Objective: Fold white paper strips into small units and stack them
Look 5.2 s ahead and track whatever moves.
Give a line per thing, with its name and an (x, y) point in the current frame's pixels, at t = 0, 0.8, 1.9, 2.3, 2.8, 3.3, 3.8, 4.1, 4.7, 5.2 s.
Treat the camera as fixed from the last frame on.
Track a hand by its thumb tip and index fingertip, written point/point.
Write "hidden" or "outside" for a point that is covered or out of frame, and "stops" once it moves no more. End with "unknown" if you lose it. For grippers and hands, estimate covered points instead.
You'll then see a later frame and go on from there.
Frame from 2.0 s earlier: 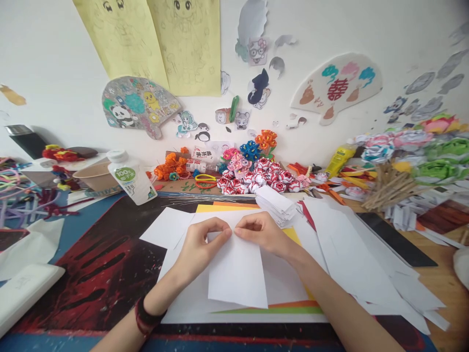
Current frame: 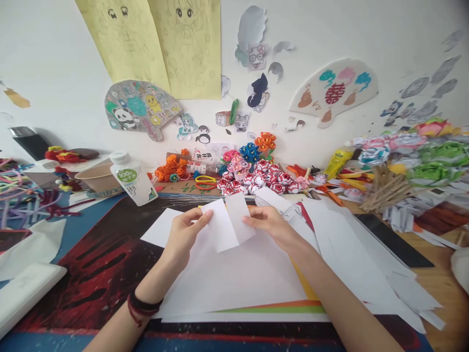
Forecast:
white paper piece: (239, 216) (246, 202) (253, 195) (239, 209) (232, 214) (233, 209) (274, 190) (270, 199) (265, 195) (265, 195)
white paper piece: (219, 226) (224, 215) (212, 198) (226, 210) (229, 214) (232, 210) (273, 190) (270, 199) (265, 195) (265, 195)
left hand: (213, 212)/(210, 223) (219, 216)/(216, 226) (209, 212)/(207, 220) (219, 218)/(217, 230) (220, 221)/(219, 230) (225, 225)/(221, 231) (213, 218)/(211, 225) (208, 222)/(209, 222) (194, 224)/(190, 225) (187, 226)/(189, 230)
right hand: (244, 218)/(242, 221) (250, 210)/(248, 215) (256, 204)/(259, 207) (244, 215)/(244, 218) (238, 223)/(238, 227) (244, 212)/(244, 216) (289, 190)/(286, 193) (281, 192)/(283, 191) (266, 197)/(271, 185) (267, 197)/(271, 186)

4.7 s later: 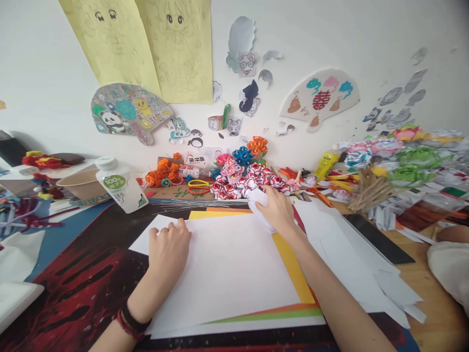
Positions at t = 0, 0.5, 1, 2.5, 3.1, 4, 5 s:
white paper strip: (148, 235) (151, 235) (200, 202) (217, 243) (217, 246) (217, 247) (220, 252)
left hand: (186, 230)/(182, 232) (178, 233)/(181, 237) (186, 222)/(193, 207) (218, 228)/(217, 230) (219, 228)/(217, 236) (220, 230)/(216, 237) (218, 229)/(211, 239)
right hand: (259, 201)/(263, 188) (260, 201)/(264, 190) (238, 209)/(239, 194) (225, 229)/(227, 235) (228, 227)/(231, 238) (229, 227)/(235, 244) (230, 229)/(238, 249)

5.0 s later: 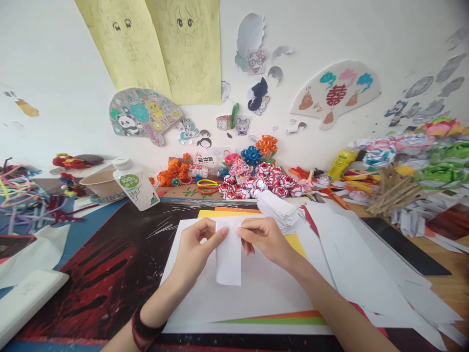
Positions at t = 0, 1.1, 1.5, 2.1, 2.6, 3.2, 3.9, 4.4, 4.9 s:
white paper strip: (229, 251) (229, 248) (229, 249) (233, 254) (232, 255) (238, 253) (240, 251) (241, 248) (238, 243)
left hand: (226, 229)/(219, 239) (224, 229)/(224, 230) (224, 228)/(224, 229) (222, 224)/(223, 235) (221, 226)/(219, 239) (223, 227)/(221, 242) (230, 231)/(228, 252) (230, 231)/(226, 250) (230, 233)/(221, 251)
right hand: (238, 229)/(247, 250) (238, 234)/(247, 249) (238, 233)/(247, 249) (240, 230)/(249, 250) (240, 231)/(249, 252) (244, 227)/(252, 248) (247, 225)/(258, 246) (249, 222)/(257, 243) (249, 221)/(257, 242)

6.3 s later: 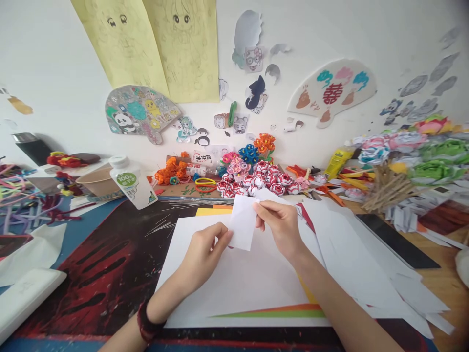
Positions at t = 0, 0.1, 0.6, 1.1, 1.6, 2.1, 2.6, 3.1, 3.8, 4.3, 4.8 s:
white paper strip: (243, 223) (242, 222) (240, 218) (241, 239) (233, 261) (244, 230) (235, 235) (242, 256) (221, 226) (232, 238) (234, 245)
left hand: (230, 231)/(226, 247) (229, 230)/(226, 246) (226, 227)/(225, 241) (230, 235)/(228, 249) (227, 241)/(224, 254) (217, 239)/(216, 249) (223, 227)/(224, 234) (228, 237)/(231, 244) (218, 222)/(224, 221) (227, 233)/(226, 232) (224, 241)/(222, 253)
right hand: (256, 205)/(257, 222) (257, 204)/(258, 222) (256, 204)/(254, 220) (240, 222)/(249, 233) (232, 235)/(236, 244) (255, 211)/(256, 216) (239, 228)/(238, 229) (242, 240)/(241, 246) (236, 227)/(229, 212) (232, 230)/(224, 234) (233, 234)/(229, 242)

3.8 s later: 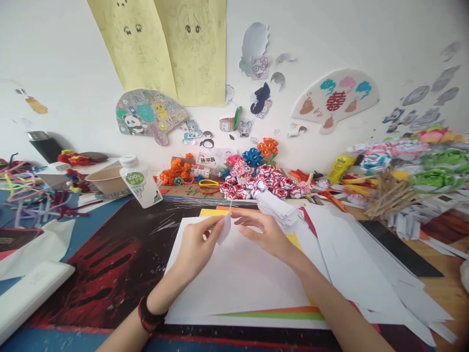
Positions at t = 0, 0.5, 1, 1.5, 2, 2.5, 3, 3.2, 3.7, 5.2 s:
white paper strip: (225, 226) (236, 238) (238, 245) (239, 226) (237, 241) (241, 256) (232, 234) (228, 229) (234, 227) (235, 234)
left hand: (223, 222)/(228, 221) (231, 233)/(230, 232) (228, 241)/(226, 252) (215, 232)/(212, 242) (229, 232)/(231, 242) (228, 237)/(230, 245) (215, 224)/(216, 232) (214, 218)/(213, 227) (228, 230)/(229, 214) (223, 219)/(227, 238)
right hand: (240, 228)/(234, 213) (236, 231)/(228, 234) (238, 234)/(233, 242) (258, 211)/(255, 217) (242, 235)/(239, 240) (248, 245)/(248, 249) (256, 233)/(259, 239) (252, 224)/(252, 231) (244, 227)/(252, 235) (248, 240)/(242, 233)

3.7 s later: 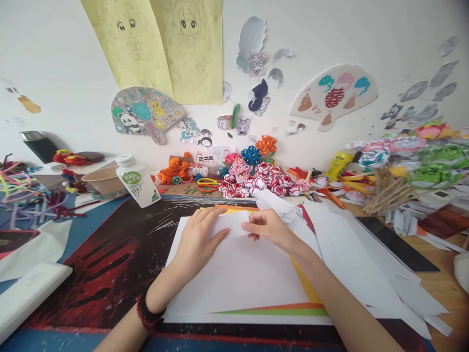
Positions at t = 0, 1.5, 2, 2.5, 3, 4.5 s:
white paper strip: (233, 225) (234, 232) (233, 234) (236, 223) (237, 235) (238, 235)
left hand: (227, 229)/(228, 213) (222, 217)/(226, 237) (221, 223)/(223, 217) (227, 229)/(230, 228) (231, 234)/(233, 242) (230, 235)/(233, 241)
right hand: (243, 226)/(251, 233) (247, 239)/(241, 231) (244, 241)/(239, 236) (244, 230)/(242, 223) (239, 231)/(240, 233) (241, 229)/(239, 230)

